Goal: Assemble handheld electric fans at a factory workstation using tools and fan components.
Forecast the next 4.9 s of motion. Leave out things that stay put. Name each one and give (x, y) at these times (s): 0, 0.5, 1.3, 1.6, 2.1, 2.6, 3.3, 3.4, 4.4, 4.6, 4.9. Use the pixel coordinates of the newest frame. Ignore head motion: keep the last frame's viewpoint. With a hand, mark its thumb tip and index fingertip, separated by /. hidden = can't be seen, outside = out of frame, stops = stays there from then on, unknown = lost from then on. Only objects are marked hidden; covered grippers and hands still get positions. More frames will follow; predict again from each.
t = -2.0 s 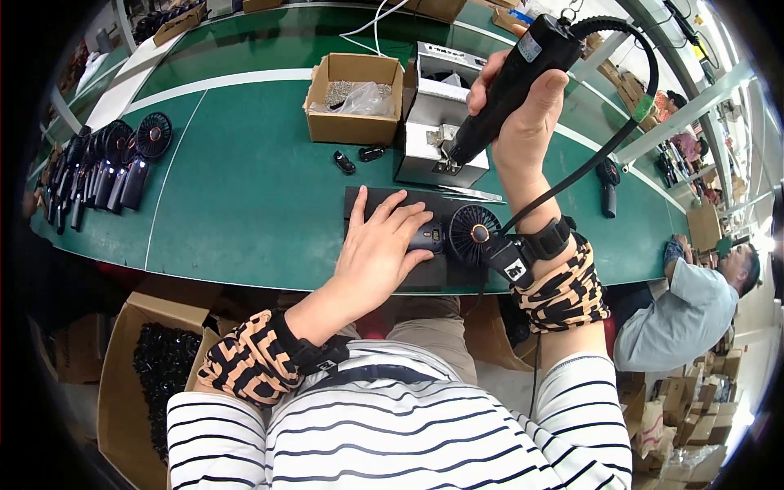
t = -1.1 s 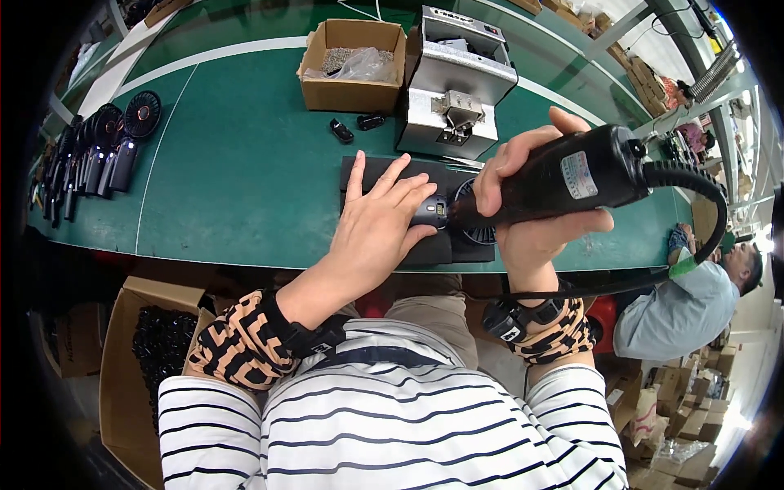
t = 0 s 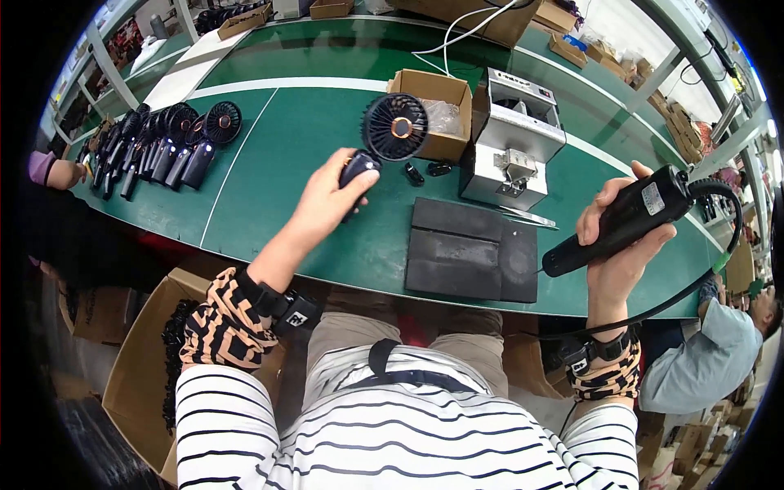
black corded electric screwdriver: (619, 220) (602, 75) (602, 75) (602, 75) (599, 66) (607, 111) (583, 148) (592, 167) (580, 170) (577, 117) (579, 130)
navy handheld fan: (380, 149) (219, 140) (210, 140) (210, 140) hidden hidden hidden hidden hidden hidden hidden
navy handheld fan: hidden (663, 208) (625, 226) (525, 242) (508, 253) stops
left hand: (372, 173)/(365, 167) (211, 153)/(201, 134) (449, 280)/(461, 263) (453, 268)/(464, 237) (474, 267)/(479, 228) (482, 270)/(486, 230) stops
right hand: (681, 236)/(629, 158) (643, 207)/(645, 192) (622, 240)/(624, 211) (530, 258)/(526, 207) (590, 37)/(609, 34) (680, 107)/(617, 59) (652, 161)/(589, 82) (659, 188)/(594, 99) (650, 185)/(588, 105) (638, 124)/(592, 80) (632, 146)/(587, 84)

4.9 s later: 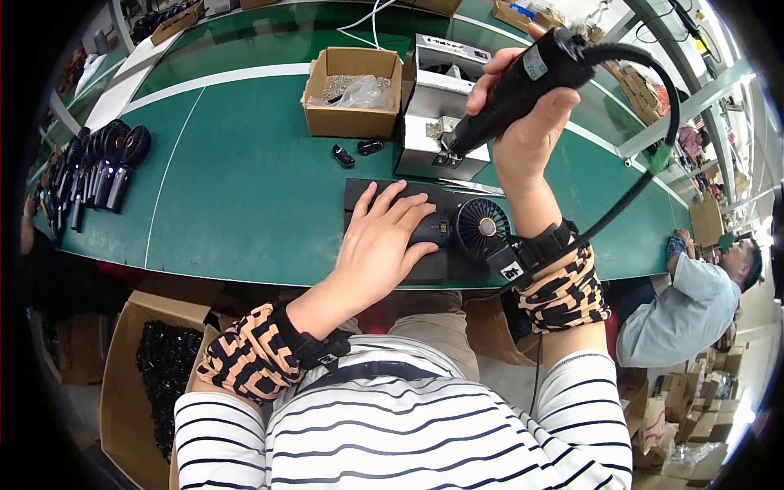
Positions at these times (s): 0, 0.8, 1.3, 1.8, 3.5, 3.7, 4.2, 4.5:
black corded electric screwdriver: (521, 92) (517, 85) (558, 165) (515, 76) (549, 191) (555, 210) (542, 165) (464, 40)
navy handheld fan: (450, 229) (450, 229) (450, 229) (450, 229) (450, 229) (450, 229) (453, 236) (404, 195)
left hand: (429, 247)/(428, 208) (429, 250)/(428, 211) (428, 248)/(430, 207) (428, 250)/(429, 211) (427, 248)/(431, 209) (428, 249)/(433, 209) (426, 248)/(442, 207) (392, 230)/(380, 197)
right hand: (582, 101)/(525, 37) (588, 84)/(524, 28) (646, 200)/(557, 77) (585, 76)/(516, 22) (623, 233)/(553, 111) (623, 254)/(555, 127) (646, 206)/(547, 91) (630, 144)/(606, 91)

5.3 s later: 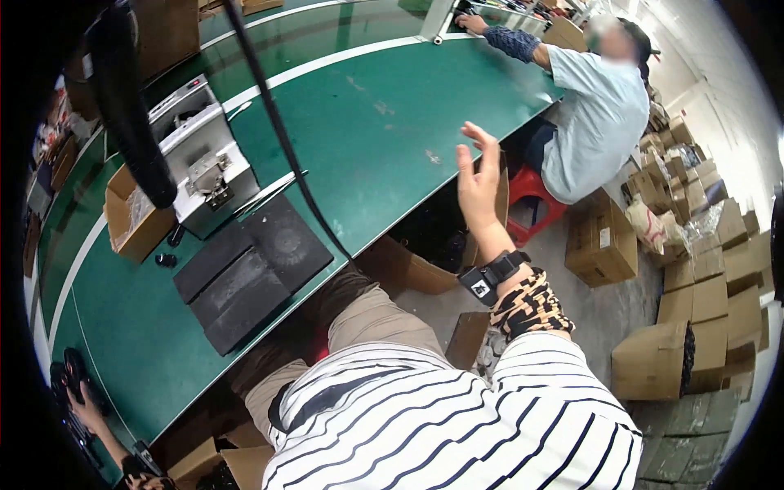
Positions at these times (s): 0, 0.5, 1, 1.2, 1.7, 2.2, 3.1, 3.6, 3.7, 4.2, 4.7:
pair of navy handheld fans: hidden hidden hidden hidden hidden (425, 280) (453, 275) (423, 263) (423, 270) (465, 142) (356, 146)
right hand: (438, 145)/(447, 125) (411, 278)/(418, 274) (428, 255)/(429, 255) (431, 236)/(433, 236) (420, 251)/(428, 240) (401, 273)/(406, 269) (394, 285)/(394, 271) (389, 270)/(389, 253) (403, 259)/(403, 246) (464, 152)/(455, 137) (363, 82)/(360, 66)

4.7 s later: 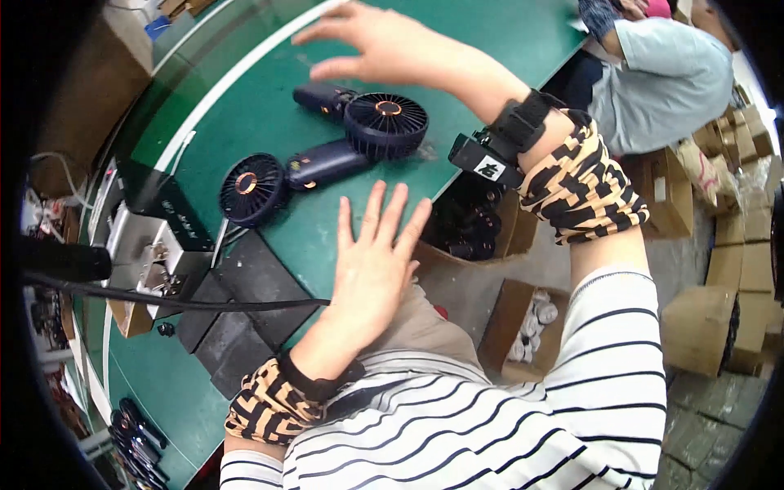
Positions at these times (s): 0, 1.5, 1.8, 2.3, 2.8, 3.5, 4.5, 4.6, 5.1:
bunch of navy handheld fans: hidden hidden hidden hidden hidden hidden (336, 79) (338, 76) (354, 73)
left hand: (412, 265)/(428, 202) (428, 292)/(441, 228) (435, 291)/(446, 229) (432, 297)/(444, 236) (436, 285)/(454, 222) (434, 278)/(448, 214) (434, 275)/(447, 214) (432, 275)/(445, 209) (414, 289)/(433, 222)
right hand: (331, 68)/(326, 44) (424, 225)/(435, 221) (438, 217)/(448, 212) (432, 224)/(436, 219) (421, 225)/(425, 220) (452, 198)/(450, 198) (323, 65)/(343, 69) (325, 54)/(346, 42) (500, 213)/(498, 203)

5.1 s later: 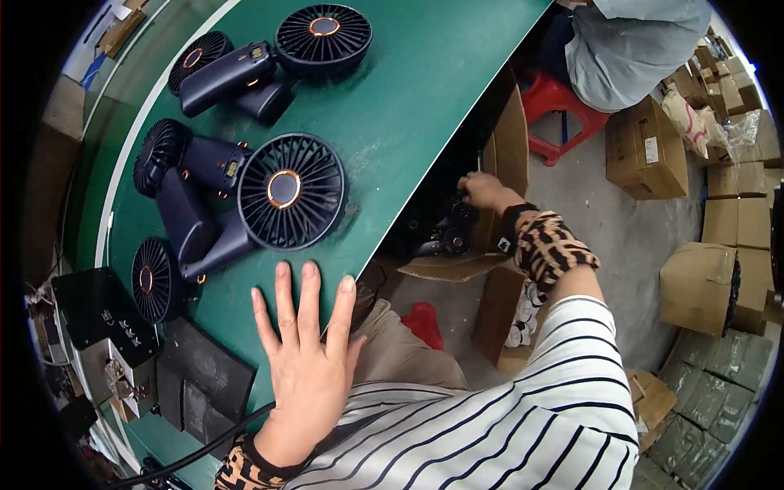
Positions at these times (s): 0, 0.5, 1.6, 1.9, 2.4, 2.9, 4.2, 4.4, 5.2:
bunch of navy handheld fans: hidden hidden hidden hidden hidden (547, 104) (230, 135) stops
left hand: (351, 344)/(348, 280) (361, 357)/(353, 297) (354, 366)/(339, 306) (363, 365)/(355, 312) (370, 332)/(362, 272) (377, 309)/(369, 241) (375, 326)/(382, 255) (367, 336)/(373, 273) (379, 331)/(374, 298)
right hand: (466, 195)/(463, 183) (427, 212)/(415, 203) (382, 198)/(398, 184) (377, 201)/(392, 194) (428, 169)/(432, 167) (552, 136)/(542, 94) (470, 163)/(472, 161) (428, 232)/(434, 222) (530, 195)/(525, 186)

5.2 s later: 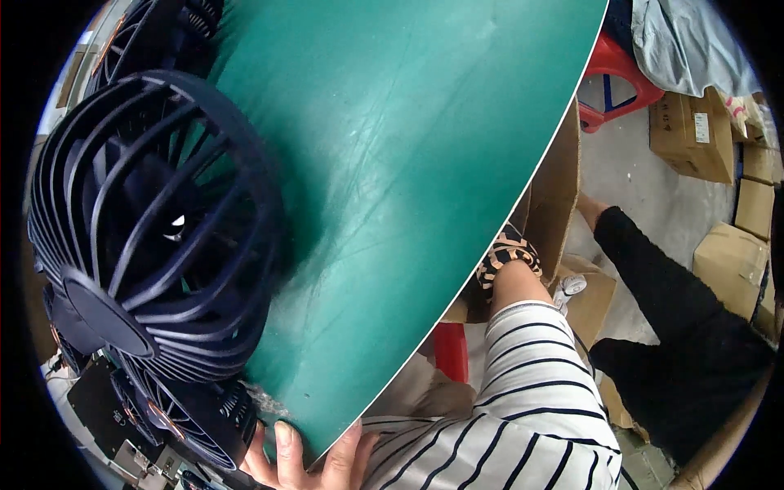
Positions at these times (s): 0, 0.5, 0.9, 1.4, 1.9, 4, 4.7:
navy handheld fan: hidden hidden hidden hidden hidden (110, 376) (149, 427)
left hand: (362, 441)/(352, 416) (374, 429)/(372, 408) (383, 424)/(381, 402) (383, 426)/(376, 406) (384, 419)/(370, 395) (249, 425)/(188, 405) (233, 487)/outside
right hand: (572, 173)/(566, 161) (529, 3)/outside outside unknown

